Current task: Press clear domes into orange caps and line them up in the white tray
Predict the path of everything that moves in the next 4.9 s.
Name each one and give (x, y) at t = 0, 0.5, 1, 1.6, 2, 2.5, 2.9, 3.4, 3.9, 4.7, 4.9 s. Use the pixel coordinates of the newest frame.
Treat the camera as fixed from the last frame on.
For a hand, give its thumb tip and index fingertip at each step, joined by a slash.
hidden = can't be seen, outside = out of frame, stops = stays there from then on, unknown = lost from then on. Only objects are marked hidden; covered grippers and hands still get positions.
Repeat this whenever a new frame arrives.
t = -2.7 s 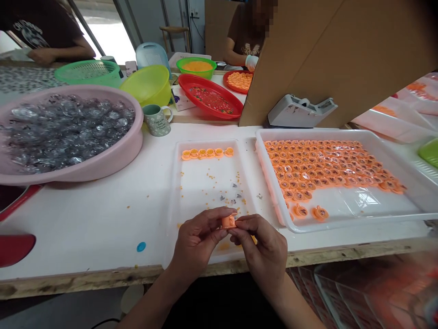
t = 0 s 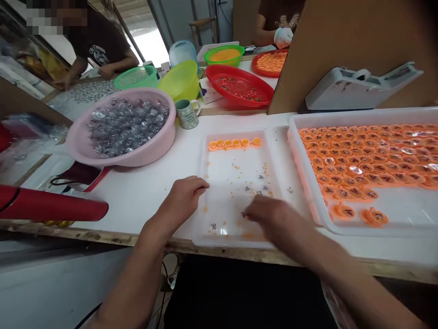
orange cap: (213, 145) (213, 145) (221, 164) (235, 198) (246, 209) (244, 205) (250, 205) (252, 203) (249, 206) (246, 208) (245, 206)
clear dome with black print: (213, 226) (226, 223) (239, 220) (246, 209) (248, 208) hidden hidden hidden hidden (248, 210) hidden
left hand: (202, 188)/(209, 190) (209, 152)/(210, 149) (217, 150)/(214, 145) (239, 203)/(239, 197) (247, 216)/(258, 211) (242, 209)/(246, 195) (251, 210)/(254, 195) (253, 209)/(255, 193) (255, 209)/(255, 196) (246, 206)/(251, 198) (242, 204)/(248, 196)
right hand: (262, 211)/(255, 218) (222, 228)/(213, 226) (247, 223)/(239, 223) (252, 206)/(253, 206) (250, 206)/(255, 208) (251, 213)/(248, 213) (260, 213)/(255, 214) (257, 207)/(258, 213) (256, 204)/(258, 211) (244, 202)/(250, 211) (247, 204)/(250, 212)

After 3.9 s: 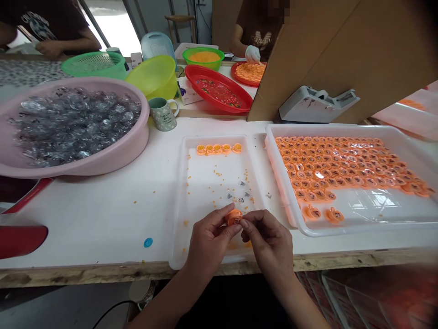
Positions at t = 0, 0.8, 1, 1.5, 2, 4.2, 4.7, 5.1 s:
left hand: (241, 223)/(241, 209) (232, 222)/(237, 211) (228, 219)/(233, 209) (229, 219)/(230, 210) (233, 220)/(232, 212) unknown
right hand: (242, 219)/(244, 225) (230, 215)/(236, 224) (232, 218)/(236, 226) (235, 223)/(234, 225) (238, 222)/(237, 214) unknown

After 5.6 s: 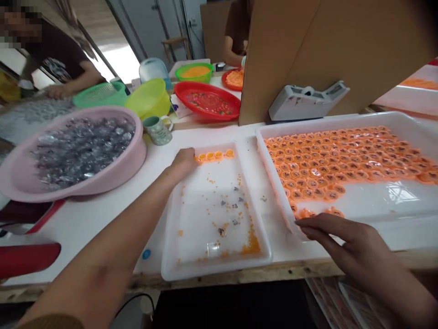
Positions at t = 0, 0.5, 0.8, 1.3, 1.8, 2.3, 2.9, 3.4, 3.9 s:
orange cap: (197, 177) (201, 203) (197, 223) (197, 240) (198, 240) (203, 237) (206, 233) (207, 229) (210, 231)
clear dome with black print: (222, 231) hidden hidden hidden hidden (229, 241) (224, 238) (227, 232) (224, 233)
left hand: (200, 163)/(197, 159) (200, 207)/(198, 203) (201, 230)/(198, 221) (203, 251)/(196, 239) (203, 252)/(202, 238) (209, 248)/(211, 227) (204, 224)/(210, 225) (206, 221)/(210, 220) (213, 226)/(219, 224)
right hand: (307, 233)/(298, 230) (228, 236)/(220, 239) (229, 241)/(224, 240) (235, 242)/(214, 223) (235, 244)/(222, 229) (233, 242)/(229, 237) (227, 236)/(230, 233) (230, 231)/(228, 225) (226, 231)/(228, 228)

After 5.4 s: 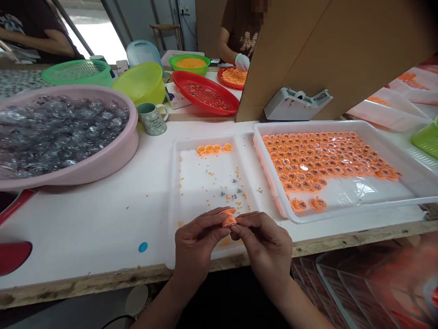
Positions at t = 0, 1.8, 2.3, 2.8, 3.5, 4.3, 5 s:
orange cap: (229, 218) hidden (319, 183) hidden hidden hidden hidden
orange cap: (201, 150) hidden (201, 167) (212, 189) (206, 213) (209, 220) (211, 215)

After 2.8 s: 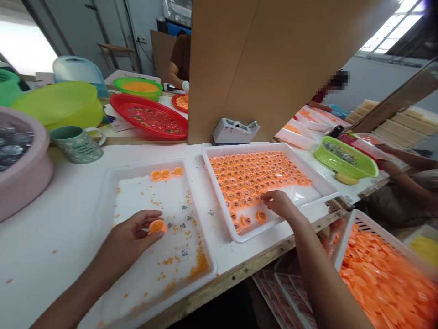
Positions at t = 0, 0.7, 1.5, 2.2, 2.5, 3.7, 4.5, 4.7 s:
orange cap: (157, 226) (105, 280) (86, 301) (91, 288) (97, 290) (143, 268) (160, 247) (179, 231)
clear dome with black print: (185, 253) (179, 256) (170, 259) (174, 260) (177, 258) hidden hidden hidden
left hand: (168, 228)/(165, 219) (141, 272)/(143, 257) (137, 283)/(143, 266) (138, 276)/(143, 261) (143, 275)/(148, 263) (169, 272)/(179, 256) (168, 261)/(180, 251) (176, 237)/(184, 227)
right hand: (265, 198)/(266, 201) (188, 257)/(181, 264) (161, 265)/(162, 253) (167, 261)/(167, 261) (167, 263)/(173, 259) (181, 270)/(173, 274) (179, 258)/(175, 255) (196, 237)/(197, 233)

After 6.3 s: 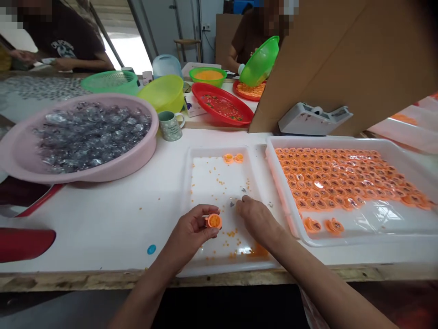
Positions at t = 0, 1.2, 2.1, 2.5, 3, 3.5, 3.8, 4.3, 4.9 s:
orange cap: (214, 221) (207, 226) (223, 229) (231, 232) (232, 230) (230, 223) (227, 218) hidden hidden
left hand: (220, 229)/(220, 214) (214, 234)/(210, 215) (224, 228)/(231, 218) (234, 228)/(242, 218) (230, 237)/(239, 222) (232, 229)/(231, 215) (232, 218)/(230, 211) (241, 158)/(239, 155) (231, 165)/(229, 163)

